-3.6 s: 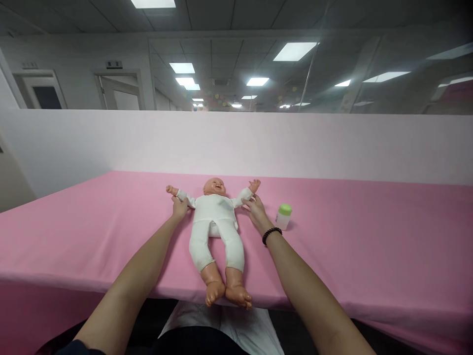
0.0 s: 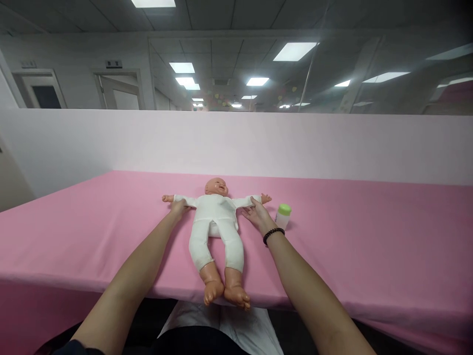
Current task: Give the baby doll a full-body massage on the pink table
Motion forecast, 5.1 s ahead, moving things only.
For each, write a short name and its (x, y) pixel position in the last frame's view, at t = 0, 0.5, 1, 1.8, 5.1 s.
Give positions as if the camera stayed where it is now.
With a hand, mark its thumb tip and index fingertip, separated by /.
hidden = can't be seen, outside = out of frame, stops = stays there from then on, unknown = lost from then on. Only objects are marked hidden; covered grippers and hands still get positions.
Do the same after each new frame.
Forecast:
left hand: (189, 198)/(184, 195) (204, 205)/(205, 199) (191, 197)/(187, 193) (189, 199)/(186, 195) (191, 192)/(188, 193)
right hand: (248, 198)/(248, 199) (230, 209)/(229, 200) (246, 197)/(248, 195) (247, 199)/(249, 197) (250, 194)/(253, 194)

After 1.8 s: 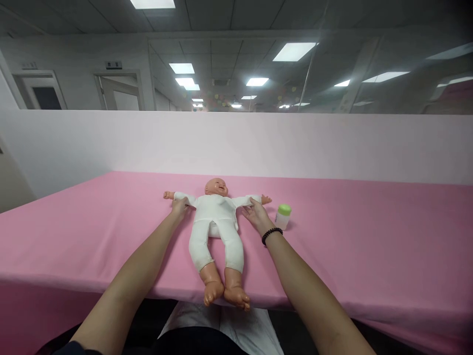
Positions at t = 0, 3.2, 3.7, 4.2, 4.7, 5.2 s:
left hand: (189, 199)/(186, 195) (191, 192)/(188, 193) (191, 192)/(188, 193) (180, 193)/(178, 193) (176, 195)/(175, 197) (177, 197)/(177, 197)
right hand: (247, 199)/(249, 198) (250, 194)/(253, 194) (248, 195)/(250, 195) (255, 192)/(257, 193) (261, 200)/(267, 203) (259, 201)/(264, 202)

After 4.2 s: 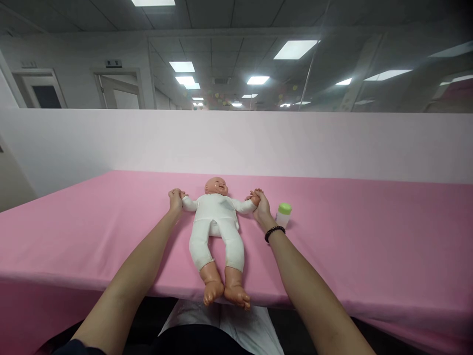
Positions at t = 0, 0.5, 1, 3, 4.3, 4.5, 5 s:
left hand: (181, 192)/(179, 192) (177, 195)/(175, 196) (177, 196)/(177, 196) (182, 198)/(175, 193) (193, 191)/(187, 188) (193, 192)/(187, 190) (195, 191)/(195, 187)
right hand: (255, 191)/(258, 192) (261, 199)/(267, 202) (259, 201)/(264, 201) (253, 199)/(257, 191) (237, 187)/(242, 197) (237, 193)/(242, 198) (247, 192)/(250, 191)

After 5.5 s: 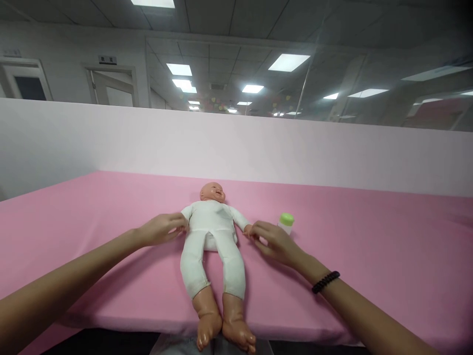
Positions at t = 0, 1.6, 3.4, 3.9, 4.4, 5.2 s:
left hand: (183, 225)/(186, 227) (182, 236)/(183, 241) unknown
right hand: (254, 234)/(250, 237) (252, 247)/(252, 255) (251, 236)/(245, 241) (256, 208)/(247, 208) (243, 197)/(241, 208) (260, 209)/(264, 210)

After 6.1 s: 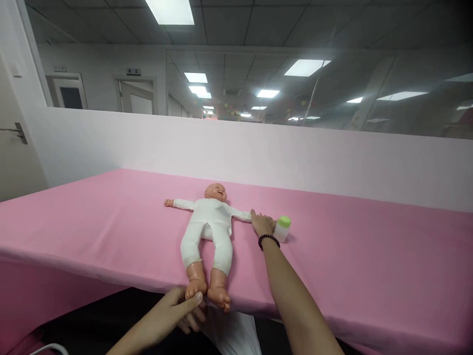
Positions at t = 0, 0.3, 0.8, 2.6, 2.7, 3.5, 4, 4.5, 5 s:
left hand: (202, 294)/(201, 311) (170, 279)/(172, 273) (164, 237)/(161, 228) (164, 263)/(158, 255) (169, 244)/(164, 239) (168, 278)/(166, 270) (204, 228)/(203, 224) (170, 282)/(165, 277) (201, 228)/(195, 226)

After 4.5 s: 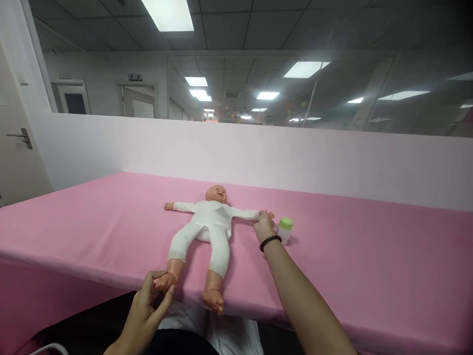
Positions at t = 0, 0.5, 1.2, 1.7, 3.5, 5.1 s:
left hand: (173, 285)/(168, 279) (204, 229)/(198, 228) (180, 280)/(173, 279) (177, 205)/(171, 199) (167, 247)/(156, 241) (177, 205)/(172, 208)

